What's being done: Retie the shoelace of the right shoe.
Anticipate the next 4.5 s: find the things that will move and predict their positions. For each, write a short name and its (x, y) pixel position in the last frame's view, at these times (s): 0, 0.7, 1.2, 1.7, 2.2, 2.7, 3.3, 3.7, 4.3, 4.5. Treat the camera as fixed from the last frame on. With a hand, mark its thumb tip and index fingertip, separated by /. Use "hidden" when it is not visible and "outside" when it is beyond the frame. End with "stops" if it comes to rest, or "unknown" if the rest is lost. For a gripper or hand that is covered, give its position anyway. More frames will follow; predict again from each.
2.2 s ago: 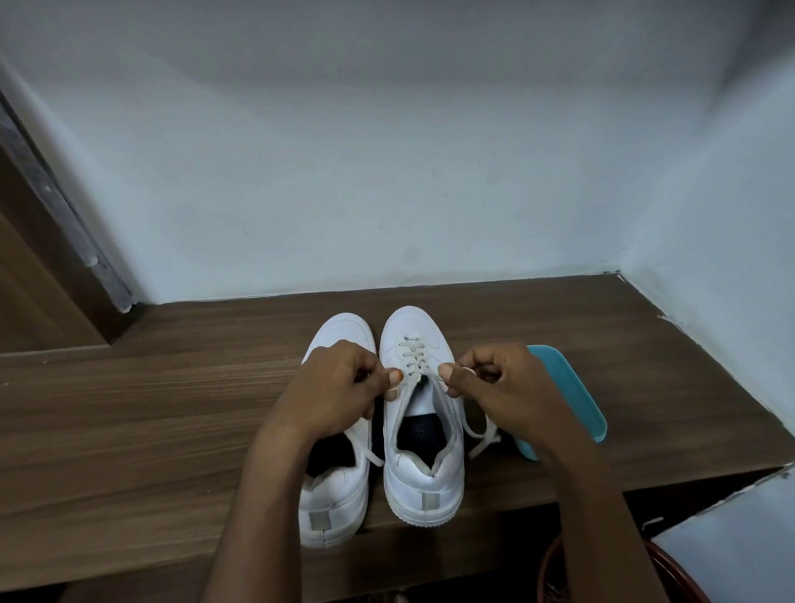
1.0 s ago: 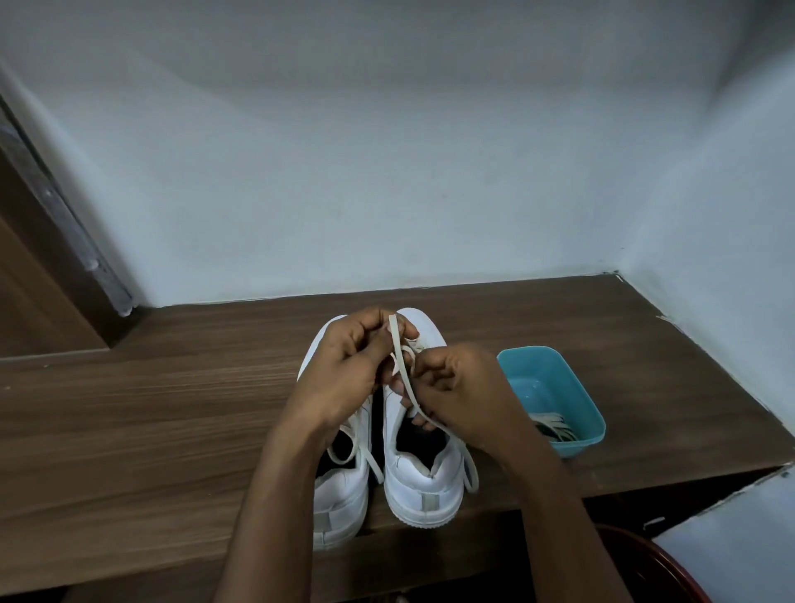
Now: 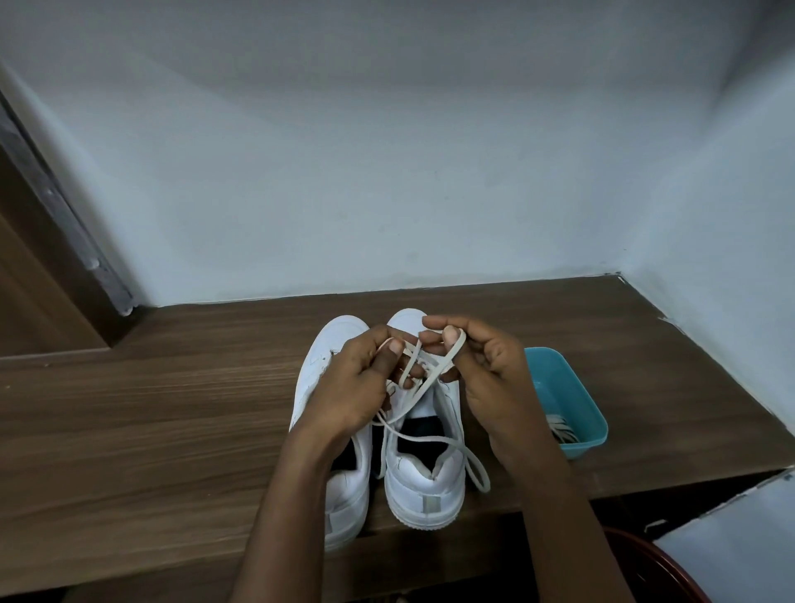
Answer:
left hand: (396, 340)/(420, 349) (417, 350)/(423, 337) (420, 357)/(431, 351) (389, 347)/(395, 347) (396, 346)/(402, 364) (399, 348)/(407, 355) (388, 345)/(393, 362) (401, 342)/(406, 358) (359, 353)/(373, 346) (347, 363)/(366, 357)
right hand: (448, 329)/(428, 323) (459, 327)/(433, 326) (455, 333)/(435, 327) (570, 305)/(562, 293) (437, 350)/(440, 324) (408, 369)/(416, 366) (605, 304)/(627, 349) (472, 366)/(483, 357) (476, 354)/(472, 365) (485, 373)/(482, 385)

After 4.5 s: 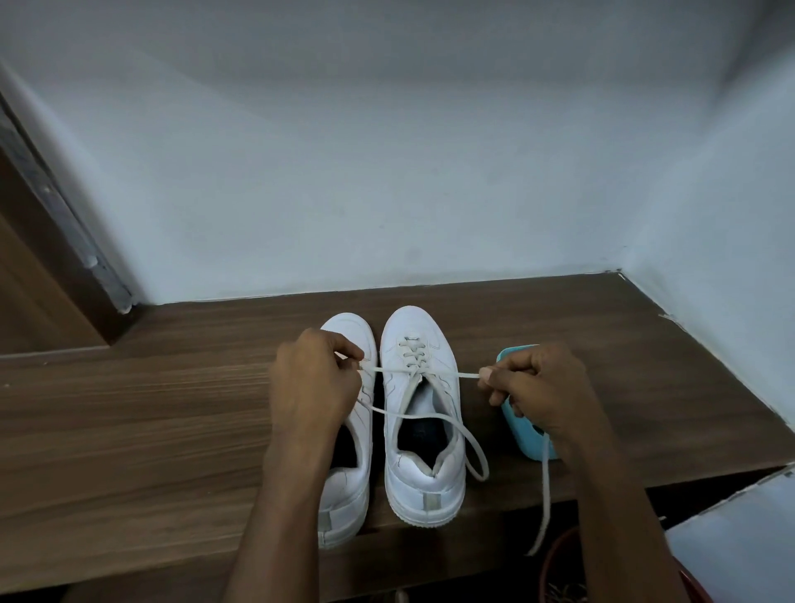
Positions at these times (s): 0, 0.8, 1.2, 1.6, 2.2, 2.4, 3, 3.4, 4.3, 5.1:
left hand: (346, 360)/(366, 354) (400, 371)/(406, 372) (419, 381)/(419, 369) (407, 370)/(410, 366) (387, 369)/(392, 376) (392, 368)/(390, 379) (407, 343)/(413, 376) (398, 319)/(417, 342) (425, 355)/(428, 351) (423, 352)/(415, 355)
right hand: (485, 370)/(482, 383) (434, 373)/(439, 372) (435, 383)/(440, 377) (439, 379)/(443, 381) (449, 381)/(452, 387) (447, 386)/(452, 400) (454, 342)/(446, 366) (455, 318)/(440, 328) (435, 352)/(431, 349) (434, 353)/(424, 348)

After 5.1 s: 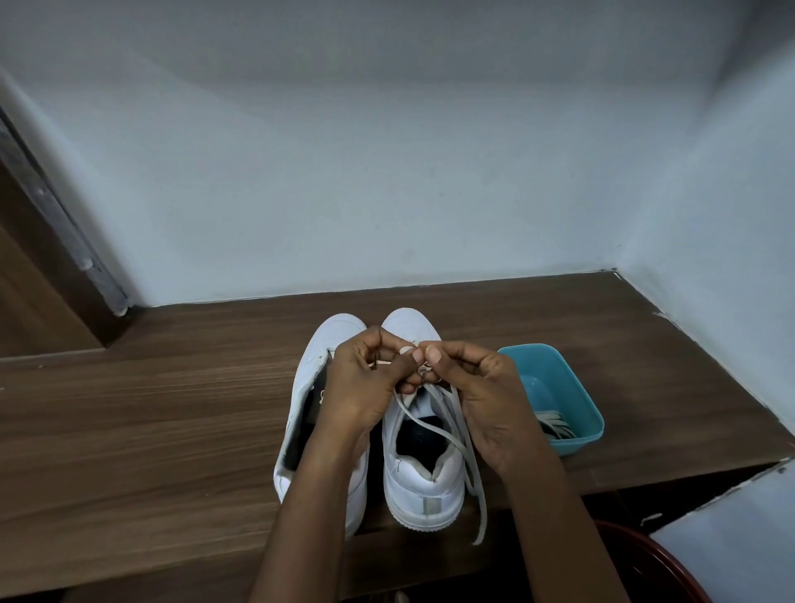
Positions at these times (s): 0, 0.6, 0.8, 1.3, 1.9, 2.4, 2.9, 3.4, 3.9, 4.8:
off-white shoelace: (424, 370) (426, 374) (430, 376) (420, 374) (416, 369) (419, 367) (419, 375) (422, 374) (422, 377) (435, 383)
left hand: (419, 352)/(411, 356) (418, 365)/(429, 346) (414, 361)/(426, 354) (400, 360)/(402, 371) (407, 352)/(411, 376) (398, 356)/(416, 347) (348, 375)/(357, 363) (349, 370)/(353, 362) (407, 375)/(409, 363) (417, 387)/(437, 368)
right hand: (430, 353)/(420, 348) (436, 340)/(429, 347) (436, 342)/(435, 343) (428, 360)/(422, 349) (422, 368)/(435, 360) (442, 354)/(440, 370) (467, 369)/(469, 387) (472, 371)/(473, 389) (428, 408)/(454, 378) (459, 384)/(458, 373)

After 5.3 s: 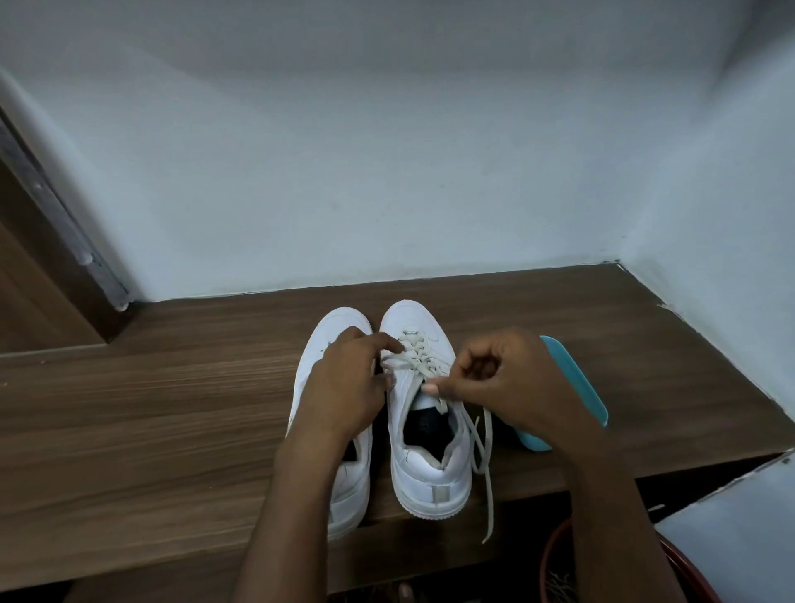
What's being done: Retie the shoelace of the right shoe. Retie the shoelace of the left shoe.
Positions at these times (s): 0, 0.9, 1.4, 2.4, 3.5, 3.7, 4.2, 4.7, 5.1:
off-white shoelace: (561, 415) (561, 415) (561, 415) (561, 415) (531, 320) (480, 306) (377, 330) (361, 326) (378, 329)
left hand: (389, 369)/(403, 347) (372, 363)/(371, 365) (366, 363)/(365, 364) (491, 334)/(500, 340) (476, 327)/(486, 317) (453, 327)/(467, 307) (375, 335)/(376, 334) (354, 328)/(358, 328) (328, 328)/(329, 324)
right hand: (424, 390)/(452, 388) (462, 402)/(471, 404) (470, 407)/(476, 407) (587, 350)/(588, 345) (529, 318)/(537, 300) (487, 306)/(488, 290) (396, 321)/(387, 311) (451, 309)/(444, 311) (527, 296)/(523, 298)

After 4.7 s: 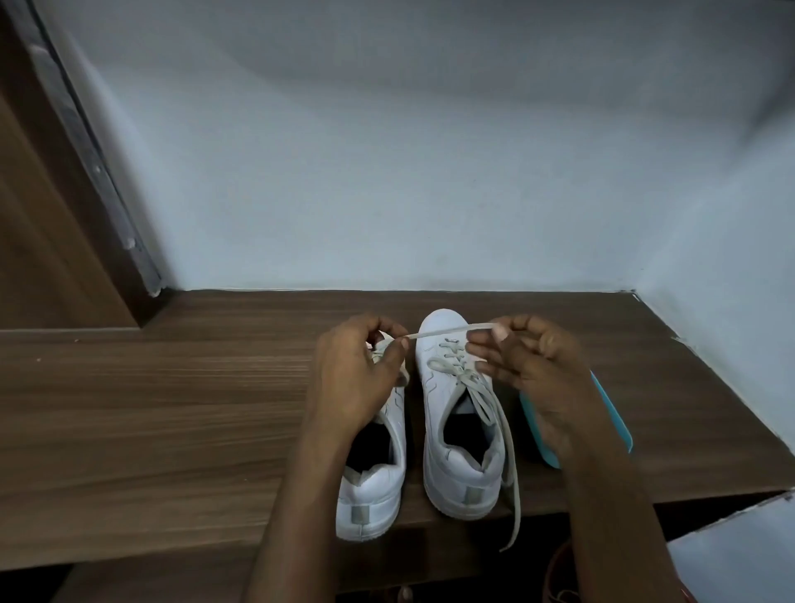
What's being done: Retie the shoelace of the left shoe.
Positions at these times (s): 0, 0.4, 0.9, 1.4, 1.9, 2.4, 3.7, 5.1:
off-white shoelace: (416, 337) (431, 341) (442, 340) (437, 355) (450, 340) (435, 400) (408, 345) (414, 336)
left hand: (402, 337)/(406, 337) (375, 335)/(376, 331) (436, 347)/(446, 323) (434, 349)/(440, 315) (430, 348)/(425, 343) (417, 336)/(418, 341) (368, 315)/(372, 309) (384, 289)/(442, 310)
right hand: (496, 327)/(489, 328) (569, 322)/(568, 323) (465, 331)/(460, 322) (446, 350)/(453, 346) (496, 335)/(500, 338) (525, 333)/(525, 336) (433, 352)/(429, 359) (383, 351)/(381, 348)

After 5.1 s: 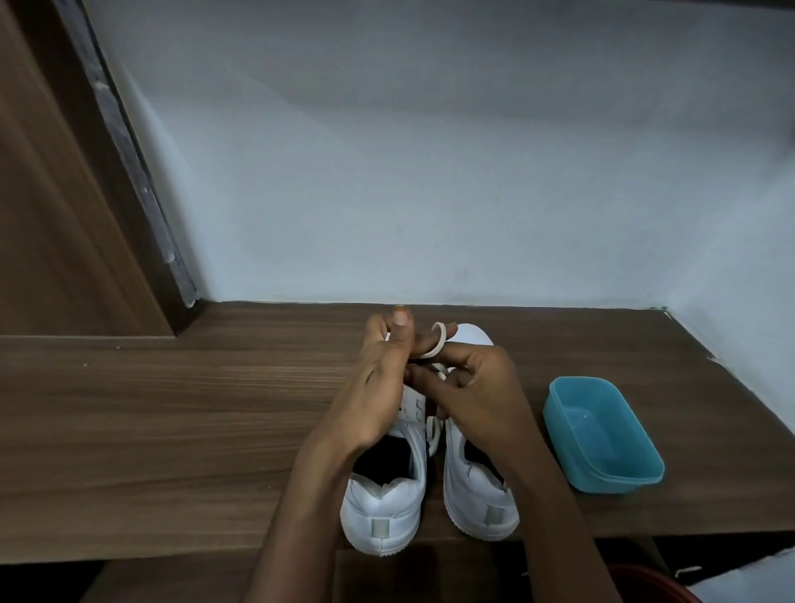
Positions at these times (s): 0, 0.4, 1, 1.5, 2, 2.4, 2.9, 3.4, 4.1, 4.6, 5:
off-white shoelace: (435, 351) (465, 352) (443, 347) (434, 351) (432, 340) (430, 370) (436, 424) (434, 425) (432, 391) (408, 411) (398, 403)
left hand: (406, 305)/(463, 326) (417, 359)/(426, 372) (410, 346)/(418, 365) (404, 348)/(412, 349) (359, 338)/(367, 358) (329, 354)/(333, 379) (374, 343)/(379, 372) (398, 377)/(399, 352) (428, 389)/(424, 380) (392, 364)/(373, 367) (376, 365)/(372, 391)
right hand: (405, 365)/(403, 362) (536, 329)/(529, 332) (489, 346)/(495, 352) (468, 351)/(466, 358) (511, 357)/(514, 346) (508, 359)/(506, 348) (482, 359)/(464, 370) (426, 370)/(432, 366) (433, 359)/(434, 363) (412, 353)/(403, 340) (406, 369)/(405, 364)

